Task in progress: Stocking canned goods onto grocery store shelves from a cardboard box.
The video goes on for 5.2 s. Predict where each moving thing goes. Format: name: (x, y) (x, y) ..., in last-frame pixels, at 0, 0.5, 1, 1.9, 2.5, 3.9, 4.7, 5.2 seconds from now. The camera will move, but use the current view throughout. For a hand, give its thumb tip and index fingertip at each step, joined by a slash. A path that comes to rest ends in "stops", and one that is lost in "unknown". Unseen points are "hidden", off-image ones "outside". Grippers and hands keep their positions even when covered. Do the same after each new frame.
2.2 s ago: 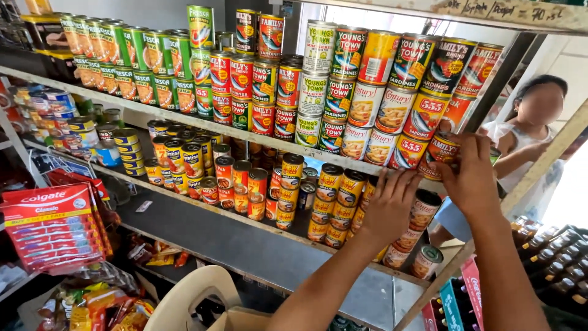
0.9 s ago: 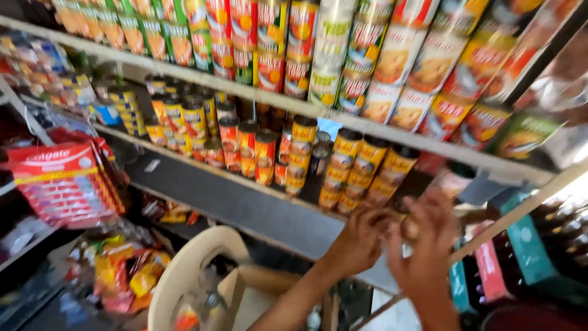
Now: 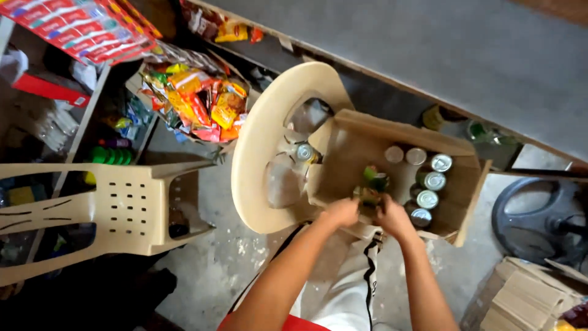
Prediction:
olive green sardine can: (369, 200) (368, 192) (379, 188) hidden hidden hidden hidden hidden
green 555 sardine can: (374, 177) (374, 177) (374, 177) (374, 177) (374, 177) (374, 177) (374, 177) (360, 186)
left hand: (357, 212)/(356, 205) (360, 215)/(357, 206) (358, 183)/(353, 175) outside unknown
right hand: (377, 208)/(381, 195) (373, 196)/(371, 181) (371, 197)/(377, 187) unknown

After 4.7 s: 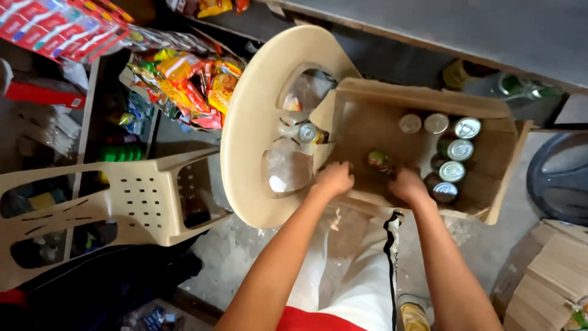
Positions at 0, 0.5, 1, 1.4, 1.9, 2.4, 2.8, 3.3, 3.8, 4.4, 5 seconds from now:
green 555 sardine can: (378, 161) (381, 152) (443, 134) outside outside outside outside outside outside outside outside
left hand: (351, 177)/(350, 167) (356, 180)/(356, 167) (382, 159)/(384, 128) (557, 5)/outside outside outside outside outside outside outside outside
right hand: (392, 183)/(396, 171) (379, 158)/(388, 137) (434, 149)/(487, 131) outside outside outside outside outside unknown

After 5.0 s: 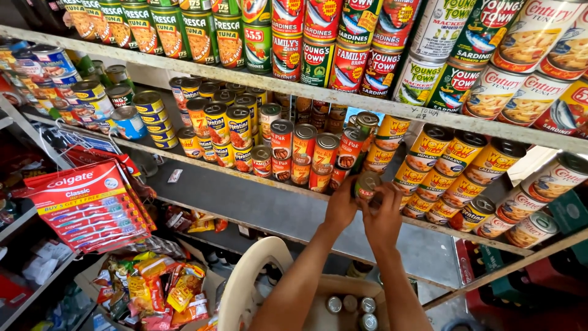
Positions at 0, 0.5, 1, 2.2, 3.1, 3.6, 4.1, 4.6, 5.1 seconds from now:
white Uni-Pak can: hidden hidden hidden outside outside outside (364, 279) (399, 187) (396, 174)
stack of yellow cans: (385, 147) (388, 147) (418, 158) stops
left hand: (360, 197)/(357, 176) (360, 199)/(357, 177) (343, 221)/(346, 193) outside outside outside/(329, 325) (371, 289)/(352, 259) (394, 201)/(392, 177) (388, 187)/(393, 167)
right hand: (359, 199)/(378, 187) (359, 198)/(378, 186) (355, 196)/(370, 183) outside/(368, 307) outside/(352, 327) outside/(349, 329) (368, 295)/(361, 276) (378, 237)/(390, 214) (369, 224)/(387, 194)

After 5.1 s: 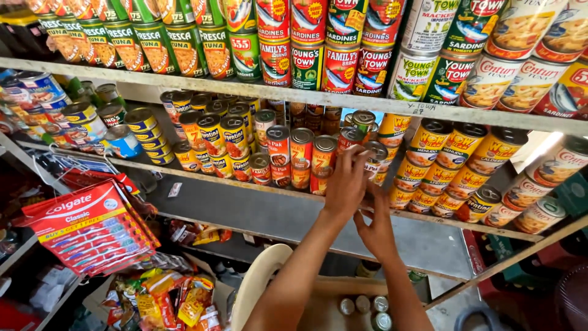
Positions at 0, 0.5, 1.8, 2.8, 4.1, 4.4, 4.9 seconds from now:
blue and red can: outside outside outside (373, 317) (384, 199) (382, 197) (381, 193)
left hand: (369, 174)/(371, 153) (359, 178)/(366, 150) outside (367, 329)/(358, 299) (355, 200)/(344, 185) (357, 194)/(349, 183) (358, 189)/(356, 182)
right hand: (355, 213)/(370, 181) (352, 215)/(365, 181) outside (374, 317)/(372, 295) (382, 210)/(397, 201) (379, 210)/(393, 201) (376, 205)/(390, 195)

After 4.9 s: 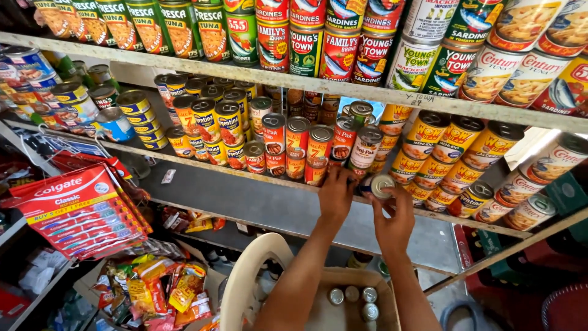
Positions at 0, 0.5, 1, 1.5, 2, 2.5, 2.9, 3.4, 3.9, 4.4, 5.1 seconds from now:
green 555 sardine can: (369, 312) (369, 312) (369, 312) (369, 312) (372, 314) (351, 316) (359, 274) (387, 172) (388, 164) (390, 165) (395, 169)
left hand: (354, 182)/(352, 175) (352, 184)/(354, 176) (355, 234)/(361, 218) (363, 306)/(362, 298) outside (356, 313)/(340, 289) (371, 283)/(359, 251) (398, 191)/(391, 166) (396, 177)/(387, 154) (394, 186)/(376, 159) (360, 292)/(359, 280)
right hand: (371, 198)/(386, 189) (374, 194)/(378, 182) (372, 235)/(374, 221) (368, 305)/(365, 296) (372, 315)/(362, 301) (360, 307)/(358, 292) (375, 279)/(375, 255) (375, 238)/(385, 206) (370, 225)/(387, 194) (372, 230)/(388, 198) (363, 302)/(363, 281)

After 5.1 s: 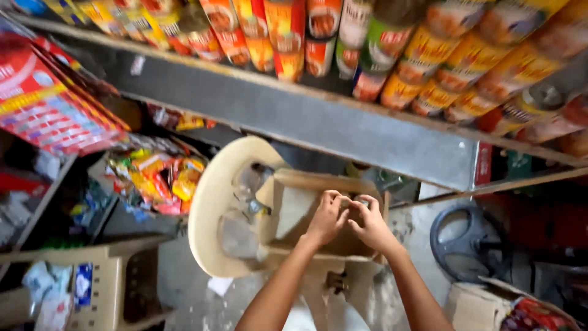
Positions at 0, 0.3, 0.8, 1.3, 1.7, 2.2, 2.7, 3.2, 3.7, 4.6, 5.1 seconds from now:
red Family's sardine can: (347, 202) (347, 202) (347, 202) (346, 221) (335, 218) (357, 150) (423, 25) (416, 14) (426, 8) (432, 8) (434, 8)
left hand: (347, 213)/(348, 201) (344, 234)/(343, 221) (334, 245)/(326, 227) (329, 232)/(323, 226) (316, 214)/(336, 219) (323, 162)/(338, 154) (375, 103)/(377, 47) (383, 115)/(367, 54) (380, 120)/(365, 53) (378, 123)/(369, 54) (388, 105)/(369, 42)
right hand: (350, 222)/(353, 202) (346, 243)/(349, 223) (359, 220)/(348, 196) (338, 222)/(345, 206) (341, 211)/(340, 201) (336, 187)/(366, 154) (397, 79)/(448, 36) (386, 45)/outside (431, 20)/outside (436, 9)/outside (428, 25)/outside

